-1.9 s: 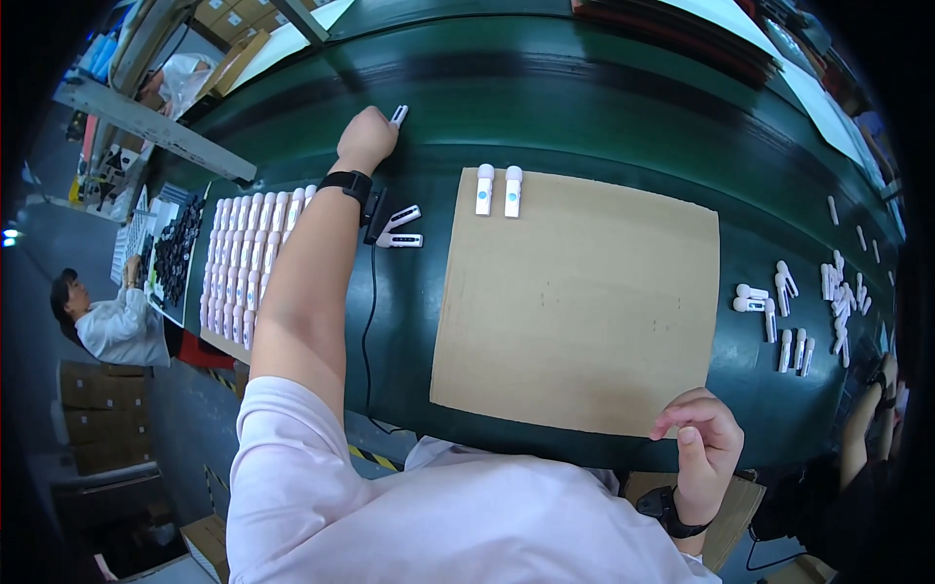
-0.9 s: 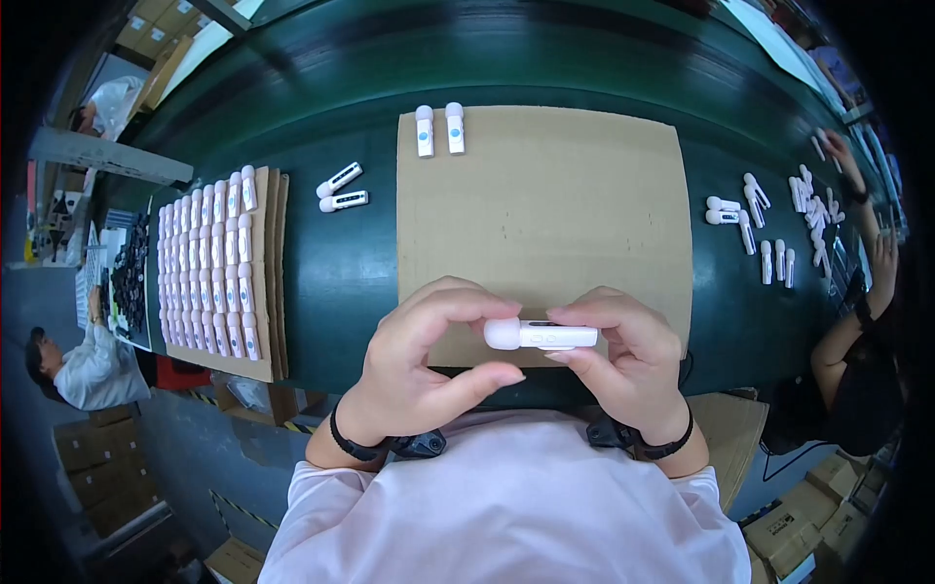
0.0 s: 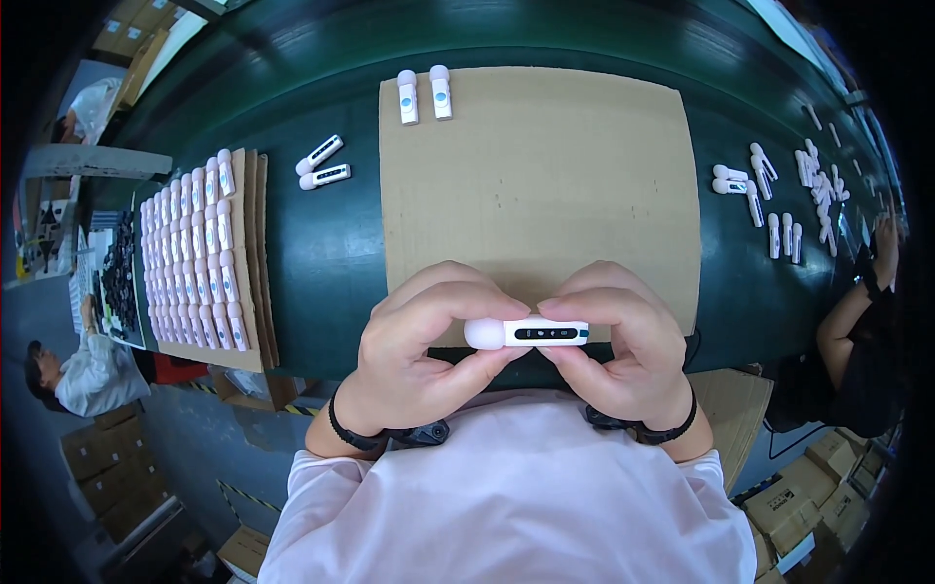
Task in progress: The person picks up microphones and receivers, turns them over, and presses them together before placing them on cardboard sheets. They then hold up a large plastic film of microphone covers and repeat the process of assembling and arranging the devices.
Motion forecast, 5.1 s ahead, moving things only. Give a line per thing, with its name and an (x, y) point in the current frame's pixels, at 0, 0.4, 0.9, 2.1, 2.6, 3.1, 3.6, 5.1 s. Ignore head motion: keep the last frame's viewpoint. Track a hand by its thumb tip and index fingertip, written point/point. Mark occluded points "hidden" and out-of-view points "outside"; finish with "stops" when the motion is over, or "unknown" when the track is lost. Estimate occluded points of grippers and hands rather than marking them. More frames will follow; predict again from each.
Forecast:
small white microphone: (526, 333) (529, 335) (515, 316) (325, 200) stops
clear film sheet of black covers: hidden hidden hidden (877, 253) (877, 253) (877, 253) (877, 253) (896, 275)
left hand: (517, 344)/(512, 310) (519, 342)/(514, 314) (496, 328)/(499, 302) (311, 214)/(293, 198) (308, 207)/(293, 196) (306, 221)/(290, 195) (284, 223)/(270, 201) (502, 241)/(507, 218)
right hand: (547, 342)/(551, 307) (546, 338)/(554, 309) (546, 345)/(549, 301) (548, 337)/(552, 304) (581, 325)/(589, 296) (774, 271)/(782, 255) (818, 276)/(823, 271) (865, 303)/(869, 296)

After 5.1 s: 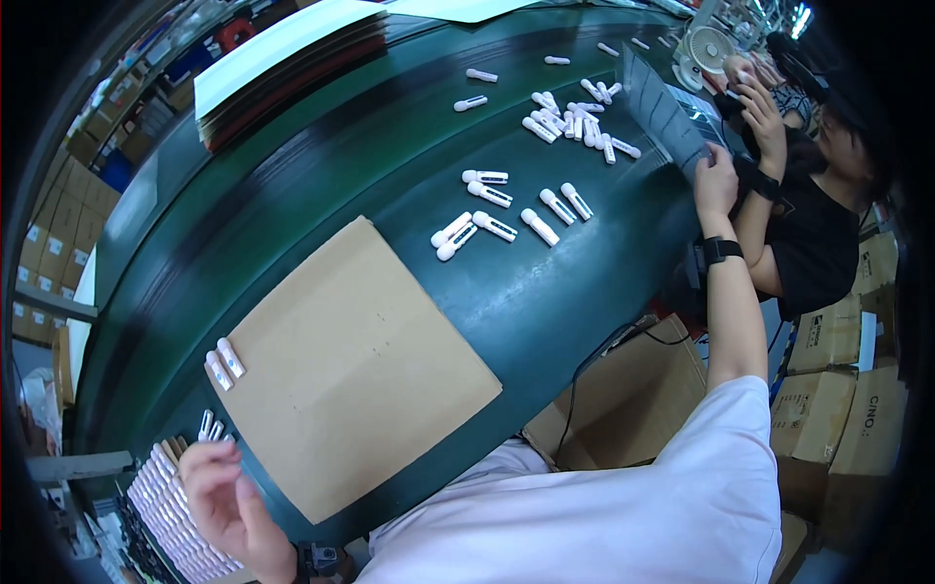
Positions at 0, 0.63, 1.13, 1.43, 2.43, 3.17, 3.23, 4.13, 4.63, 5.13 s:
clear film sheet of black covers: (668, 117) (365, 192) (322, 386) (336, 388) (314, 425) (328, 424) (329, 426) (356, 412) (321, 426) (343, 419)
left hand: (237, 479)/(229, 471) (316, 390)/(327, 370) (237, 458)/(257, 451) (233, 473)/(256, 456) (172, 466)/(201, 406) (185, 461)/(201, 426) stops
right hand: (707, 154)/(706, 143) (604, 308)/(571, 298) (395, 500)/(362, 456) (417, 386)/(404, 314) (445, 414)/(417, 374) (458, 426)/(441, 389) (457, 428)/(440, 390) (457, 449)/(438, 418) (456, 450)/(438, 421) (464, 445)/(444, 406)

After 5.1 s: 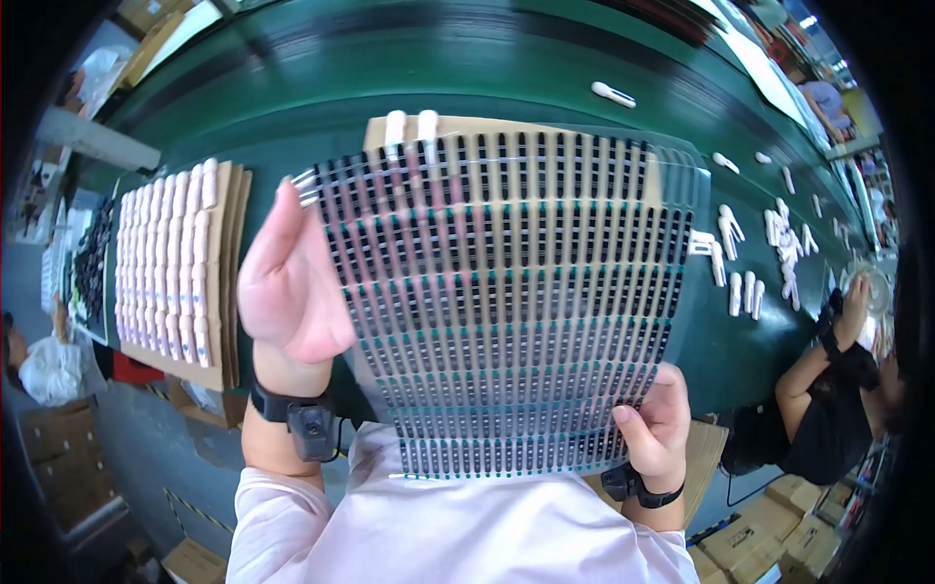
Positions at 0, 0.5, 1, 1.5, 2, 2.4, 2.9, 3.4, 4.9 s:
left hand: (281, 189)/(380, 164) (297, 180)/(402, 161) (304, 176)/(403, 154) (296, 173)/(407, 154) (295, 171)/(407, 146) (298, 170)/(404, 147) (289, 171)/(388, 150) (293, 171)/(385, 152) (355, 263)/(381, 202)
right hand: (619, 415)/(635, 371) (625, 403)/(641, 362) (625, 404)/(642, 360) (625, 402)/(640, 359) (626, 400)/(643, 353) (626, 400)/(640, 353) (612, 401)/(627, 357) (607, 406)/(621, 369) (614, 383)/(624, 338)

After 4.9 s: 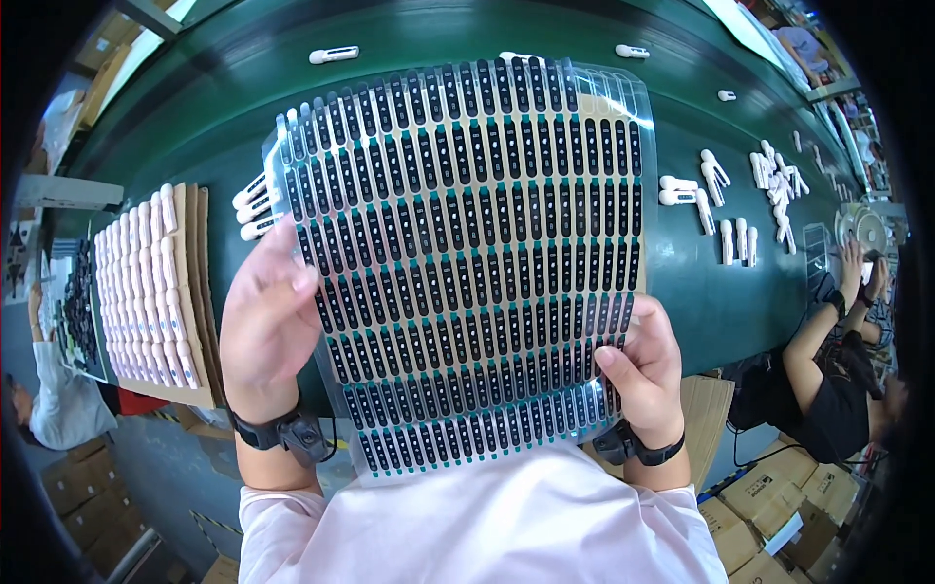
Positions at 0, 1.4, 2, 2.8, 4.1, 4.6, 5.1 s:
clear film sheet of black covers: (467, 263) (473, 267) (432, 184) hidden hidden hidden hidden
small white microphone: (333, 55) (333, 55) (333, 55) (333, 55) hidden (279, 74) (288, 8)
small white microphone: (519, 58) (519, 58) (519, 58) (519, 58) (519, 58) (282, 60) (321, 4)
small white microphone: (631, 51) (631, 51) (631, 51) (631, 51) (463, 31) (598, 29) (691, 58)
small white microphone: (726, 95) (726, 95) (726, 95) (726, 95) (726, 95) (593, 29) (697, 48)
left hand: (299, 267)/(321, 197) (322, 291)/(316, 216) (244, 328)/(222, 193) unknown
right hand: (601, 352)/(607, 302) (603, 358)/(610, 309) (632, 345)/(640, 278) (672, 324)/(684, 259) (479, 31)/(468, 23) (604, 39)/(597, 26) (680, 69)/(684, 60)

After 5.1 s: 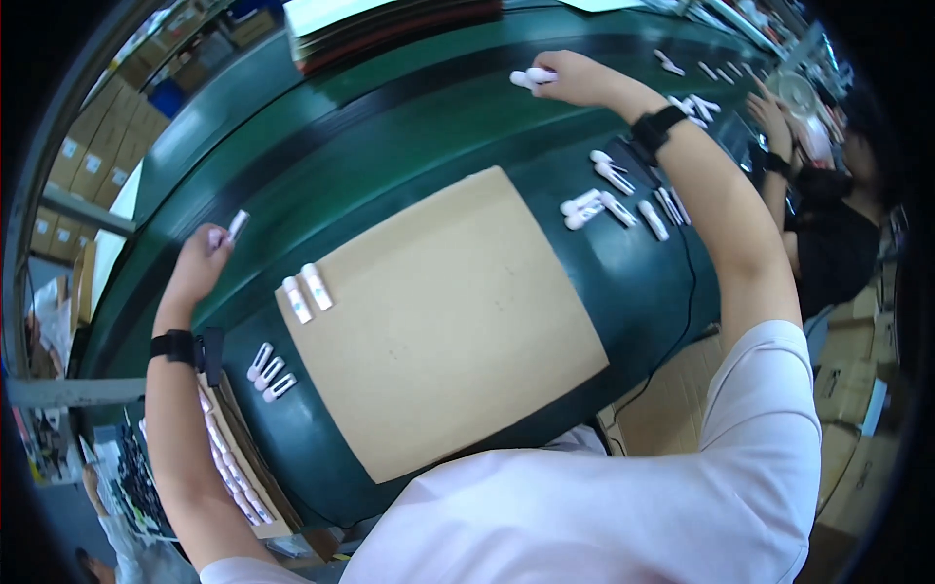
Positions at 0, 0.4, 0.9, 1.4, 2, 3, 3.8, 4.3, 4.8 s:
small white microphone: (215, 238) (540, 223) (596, 260) (476, 400) (418, 427) (436, 434) (437, 438) (451, 433) (409, 432)
small white microphone: (235, 226) (591, 236) (628, 286) (643, 351) (637, 245) (649, 241) stops
small white microphone: (541, 74) (688, 226) (697, 241) stops
small white microphone: (523, 80) (690, 235) (677, 245) stops
left hand: (228, 245)/(224, 240) (543, 240)/(539, 225) (597, 278)/(596, 260) (495, 417)/(503, 389) (434, 433)/(419, 418) (440, 449)/(423, 424) (443, 446)/(424, 425) (456, 440)/(440, 422) (415, 443)/(389, 411)
right hand: (535, 94)/(535, 82) (682, 234)/(685, 221) (704, 252)/(704, 235) (649, 347)/(646, 324) (650, 268)/(649, 237) (458, 438)/(441, 417) (461, 437)/(447, 416) (471, 438)/(459, 418) (430, 426)/(409, 412)

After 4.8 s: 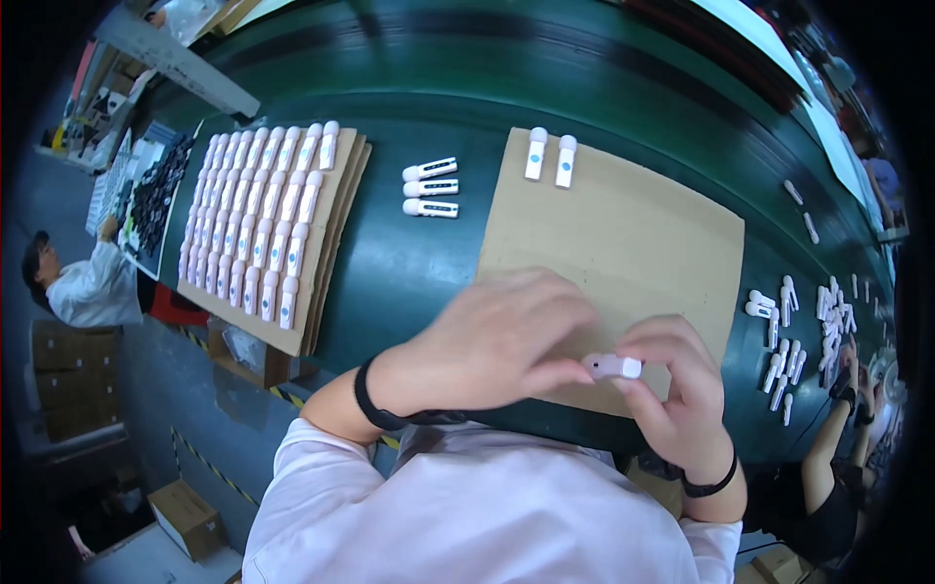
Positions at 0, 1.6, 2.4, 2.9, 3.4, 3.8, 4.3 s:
small white microphone: (430, 209) (430, 209) (420, 215) (420, 187) stops
small white microphone: (612, 366) (591, 176) (589, 168) stops
left hand: (578, 376)/(586, 329) (532, 327)/(549, 295) (408, 214)/(413, 170) (405, 204)/(407, 169) (409, 204)/(408, 169) (410, 204)/(410, 171) (416, 203)/(417, 173)
right hand: (620, 373)/(630, 349) (617, 204)/(613, 174) (578, 314)/(577, 282) (558, 338)/(560, 310) (633, 320)/(639, 297) (690, 308)/(690, 292) (627, 291)/(621, 272)

